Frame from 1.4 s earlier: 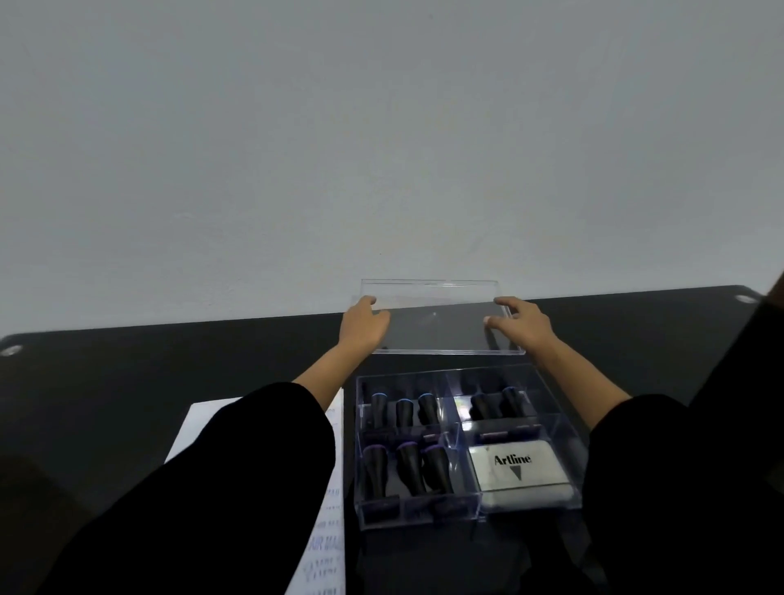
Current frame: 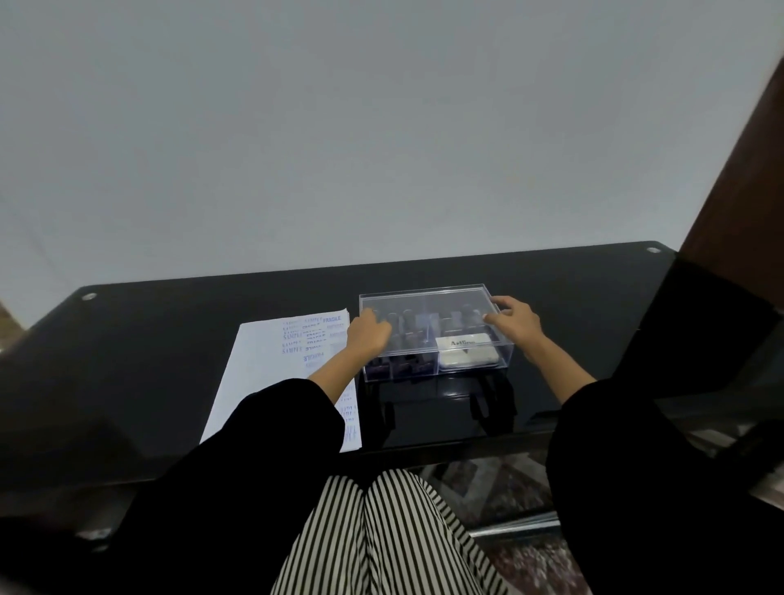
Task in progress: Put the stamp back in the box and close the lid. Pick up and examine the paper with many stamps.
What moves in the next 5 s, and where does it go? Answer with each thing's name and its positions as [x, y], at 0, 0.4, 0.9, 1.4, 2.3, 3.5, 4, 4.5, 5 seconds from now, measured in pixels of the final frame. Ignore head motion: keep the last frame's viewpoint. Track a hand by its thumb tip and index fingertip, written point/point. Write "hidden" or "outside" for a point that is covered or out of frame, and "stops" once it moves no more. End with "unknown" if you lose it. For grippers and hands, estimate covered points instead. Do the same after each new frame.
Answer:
clear plastic lid: [434, 321] [430, 319] [429, 319] [417, 298] [405, 259] stops
clear plastic box of stamps: [435, 345] [435, 345] [431, 340] [420, 319] [407, 278] stops
stamped white paper sheets: [282, 374] [282, 374] [282, 374] [282, 374] [282, 374] [282, 374] [294, 383] [301, 391] [305, 369]
left hand: [380, 326]/[373, 313] [385, 338]/[366, 313] [387, 336]/[359, 313] [379, 313]/[354, 290] [373, 269]/[355, 254] [282, 324]/[295, 326] [252, 373]/[223, 370] [236, 379]/[220, 379] [244, 344]/[245, 331]
right hand: [487, 319]/[491, 299] [485, 327]/[489, 303] [490, 328]/[493, 317] [471, 304]/[473, 297] [450, 262]/[457, 258] [359, 327]/[361, 312] [341, 365]/[340, 370] [344, 375]/[357, 364] [337, 367]/[351, 357]

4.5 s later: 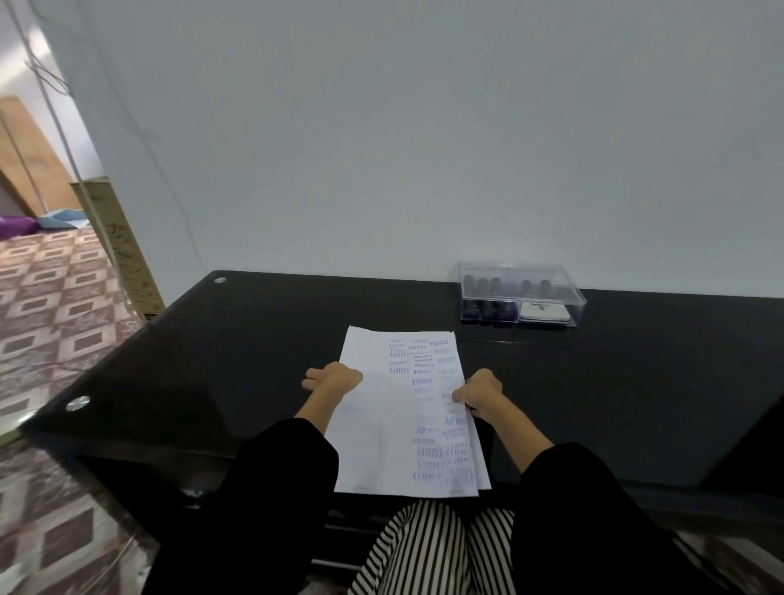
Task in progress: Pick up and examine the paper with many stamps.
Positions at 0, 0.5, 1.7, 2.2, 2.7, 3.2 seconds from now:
stamped white paper sheets: [402, 402] [411, 382] [430, 295] [412, 291] [407, 326] [411, 325]
left hand: [349, 380]/[332, 377] [366, 348]/[365, 335] [373, 328]/[375, 303] [367, 300]/[357, 283] [365, 316]/[370, 303] [369, 318]/[378, 312]
right hand: [454, 396]/[466, 387] [449, 387]/[461, 379] [476, 344]/[474, 311] [462, 310]/[463, 294] [448, 328]/[449, 320] [451, 328]/[461, 317]

